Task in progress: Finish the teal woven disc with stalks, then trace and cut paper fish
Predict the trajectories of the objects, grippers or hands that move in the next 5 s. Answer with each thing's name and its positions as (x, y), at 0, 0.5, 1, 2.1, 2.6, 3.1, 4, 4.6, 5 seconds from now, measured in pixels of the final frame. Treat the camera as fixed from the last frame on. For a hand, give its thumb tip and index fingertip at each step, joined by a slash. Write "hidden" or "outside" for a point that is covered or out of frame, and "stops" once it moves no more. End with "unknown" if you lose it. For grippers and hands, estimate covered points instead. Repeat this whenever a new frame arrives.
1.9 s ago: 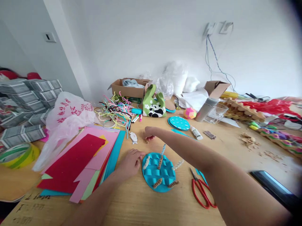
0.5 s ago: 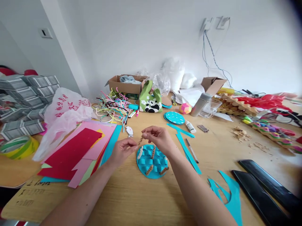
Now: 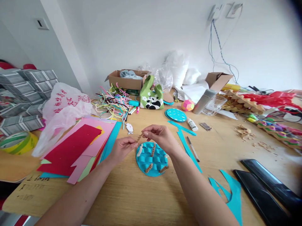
brown twisted pipe-cleaner stalk: (140, 137) (140, 139) (141, 138) (142, 138) (143, 138) (142, 140) (144, 127) (144, 135) (146, 137)
left hand: (138, 144)/(138, 147) (138, 145)/(138, 147) (134, 140)/(138, 143) (139, 147)/(140, 150) (140, 148)/(140, 152) (139, 149)/(138, 150) (144, 136)/(142, 135) (145, 140)/(145, 141) (146, 142)/(146, 142)
right hand: (142, 133)/(141, 134) (142, 133)/(144, 137) (146, 128)/(147, 132) (147, 125)/(148, 132) (145, 128)/(148, 134) (142, 130)/(146, 136) (148, 125)/(148, 127) (159, 121)/(159, 124) (159, 120)/(159, 124)

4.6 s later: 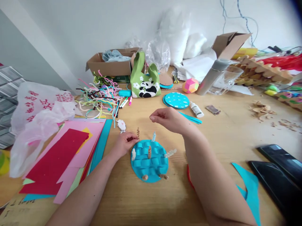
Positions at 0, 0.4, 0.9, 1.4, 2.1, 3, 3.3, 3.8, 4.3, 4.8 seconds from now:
brown twisted pipe-cleaner stalk: (138, 133) (140, 136) (140, 135) (139, 131) (140, 137) (141, 137) (141, 137) (141, 138) (140, 138) (138, 140)
right hand: (151, 117)/(152, 120) (151, 116)/(153, 120) (150, 117)/(151, 120) (142, 133)/(139, 129) (145, 133)/(141, 135) (146, 133)/(141, 136) (146, 133)/(142, 136) (146, 133)/(142, 137) (146, 133)/(141, 135) (140, 136)/(138, 138)

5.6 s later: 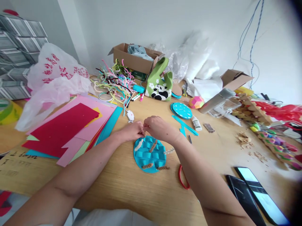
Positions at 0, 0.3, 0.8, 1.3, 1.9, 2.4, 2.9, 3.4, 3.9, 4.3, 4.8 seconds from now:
teal woven paper disc: (150, 154) (150, 154) (150, 154) (150, 154) (150, 154) (150, 154) (150, 154) (150, 154) (149, 154) (146, 147) (146, 147)
brown twisted pipe-cleaner stalk: (144, 132) (147, 133) (146, 133) (145, 134) (153, 136) (156, 134) (179, 158) stops
left hand: (143, 136)/(144, 137) (144, 136)/(144, 137) (143, 136)/(144, 134) (143, 136)/(141, 137) (139, 132)/(146, 132) (148, 136)/(148, 134) (146, 118)/(149, 113) (137, 135)/(135, 131) (131, 151)/(133, 142) (129, 136)/(134, 126) (117, 144)/(124, 131)
right hand: (148, 127)/(147, 130) (149, 134)/(146, 131) (145, 129)/(145, 130) (144, 129)/(147, 132) (148, 124)/(151, 127) (150, 128)/(149, 126) (203, 145)/(195, 145) (178, 159)/(174, 155) (174, 162)/(172, 154) (167, 170)/(165, 159) (171, 152)/(169, 143)

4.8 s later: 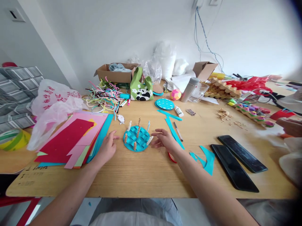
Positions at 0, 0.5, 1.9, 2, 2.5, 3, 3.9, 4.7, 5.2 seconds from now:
left hand: (113, 143)/(117, 131) (111, 141)/(112, 133) (148, 138)/(147, 139) (148, 138)/(147, 139) (146, 135)/(144, 138) (143, 133)/(142, 136) (143, 132)/(142, 135) (130, 125)/(130, 120) (144, 157)/(148, 151)
right hand: (156, 136)/(155, 131) (154, 139)/(154, 135) (148, 146)/(147, 147) (148, 146)/(147, 147) (148, 146)/(146, 147) (147, 146)/(146, 146) (147, 145)/(146, 147) (147, 145)/(147, 144) (147, 139)/(147, 138)

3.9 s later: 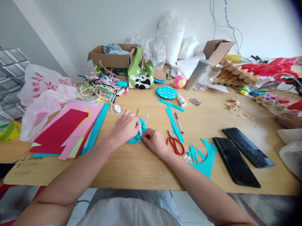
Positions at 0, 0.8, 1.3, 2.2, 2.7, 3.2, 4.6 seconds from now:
left hand: (139, 124)/(138, 128) (123, 117)/(123, 111) (137, 151)/(142, 146) (144, 148)/(145, 138) (144, 148)/(144, 138) (144, 149)/(144, 137) (117, 126)/(120, 128)
right hand: (143, 137)/(142, 139) (143, 137)/(143, 136) (143, 132)/(143, 130) (140, 126)/(141, 131) (138, 125)/(138, 129) (142, 123)/(142, 126) (149, 128)/(146, 128)

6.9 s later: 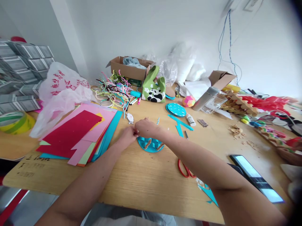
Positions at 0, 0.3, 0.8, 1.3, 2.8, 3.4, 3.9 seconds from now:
teal woven paper disc: (151, 141) (151, 140) (151, 141) (151, 140) (151, 140) (151, 140) (152, 134)
left hand: (138, 135)/(139, 135) (138, 136)/(140, 136) (138, 136)/(140, 136) (138, 136)/(139, 136) (135, 135)/(137, 127) (137, 135)/(137, 127) (140, 133)/(136, 123)
right hand: (139, 133)/(138, 132) (142, 131)/(138, 127) (141, 131)/(139, 130) (138, 130)/(137, 130) (171, 141)/(167, 137) (172, 142)/(167, 135) (170, 141)/(167, 134)

